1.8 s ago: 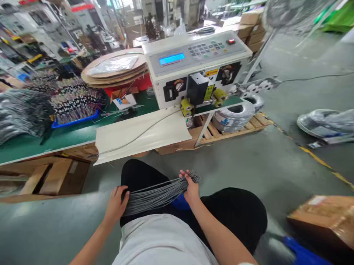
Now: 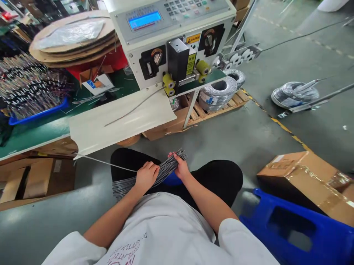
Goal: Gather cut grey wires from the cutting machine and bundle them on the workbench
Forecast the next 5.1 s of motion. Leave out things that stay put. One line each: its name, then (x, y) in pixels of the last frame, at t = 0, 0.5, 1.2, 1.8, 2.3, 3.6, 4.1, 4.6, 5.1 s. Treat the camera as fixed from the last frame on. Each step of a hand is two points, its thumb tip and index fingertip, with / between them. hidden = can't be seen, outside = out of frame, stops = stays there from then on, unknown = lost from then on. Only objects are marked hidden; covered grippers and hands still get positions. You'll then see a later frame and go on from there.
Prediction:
bundle of grey wires: (154, 176) (147, 180) (147, 180) (148, 179) (150, 178) (148, 179) (147, 180) (145, 181) (151, 177)
single grey wire: (134, 109) (134, 109) (134, 109) (121, 135) (128, 170) (106, 182) hidden hidden hidden
single grey wire: hidden hidden hidden hidden hidden (117, 130) (117, 130) (121, 134) (130, 174)
left hand: (158, 169)/(157, 170) (136, 174)/(132, 171) (135, 158)/(138, 153) (139, 128)/(132, 115) (137, 169)/(138, 166) (126, 175)/(128, 175) (128, 169)/(130, 167) (135, 133)/(129, 121) (139, 172)/(141, 169)

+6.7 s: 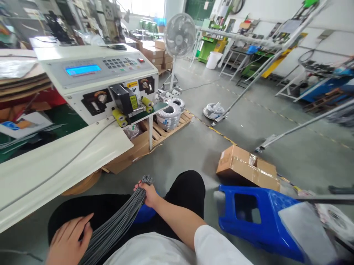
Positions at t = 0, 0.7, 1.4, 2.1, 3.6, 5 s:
bundle of grey wires: (113, 227) (115, 225) (113, 224) (117, 221) (108, 226) (112, 224)
single grey wire: (58, 171) (58, 171) (74, 226) (73, 246) hidden hidden
single grey wire: hidden hidden hidden (63, 163) hidden (44, 264)
left hand: (89, 224)/(93, 214) (91, 188)/(94, 175) (95, 213)/(96, 210) (105, 228)/(106, 226) unknown

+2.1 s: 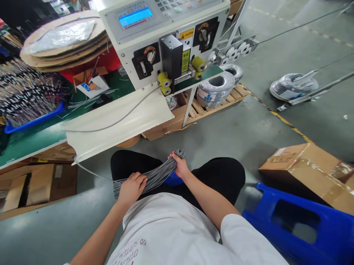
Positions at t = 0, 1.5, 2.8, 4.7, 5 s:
single grey wire: (116, 123) hidden (110, 184) hidden hidden
single grey wire: hidden hidden (116, 136) (138, 162) (127, 185)

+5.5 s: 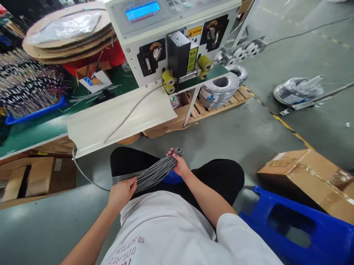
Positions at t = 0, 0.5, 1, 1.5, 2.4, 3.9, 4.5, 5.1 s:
single grey wire: (133, 110) (133, 110) (133, 110) (133, 110) (131, 172) hidden hidden hidden
single grey wire: hidden hidden hidden hidden hidden (113, 129) (123, 128) (132, 172)
left hand: (135, 182)/(137, 178) (125, 185)/(126, 176) (172, 178)/(166, 156) (158, 150)/(158, 141) (142, 170)/(144, 167) (126, 176)/(124, 176) (132, 129)/(124, 116) (140, 169)/(141, 169)

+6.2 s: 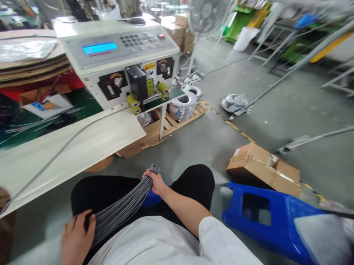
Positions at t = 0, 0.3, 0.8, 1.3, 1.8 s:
bundle of grey wires: (120, 209) (131, 202) (118, 212) (122, 208) (127, 204)
single grey wire: (62, 149) (62, 149) (62, 149) (84, 163) (94, 213)

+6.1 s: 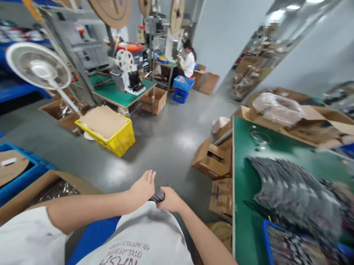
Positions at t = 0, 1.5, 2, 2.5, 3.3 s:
bundle of grey wires: hidden (163, 147) (154, 170) (166, 158) (188, 115)

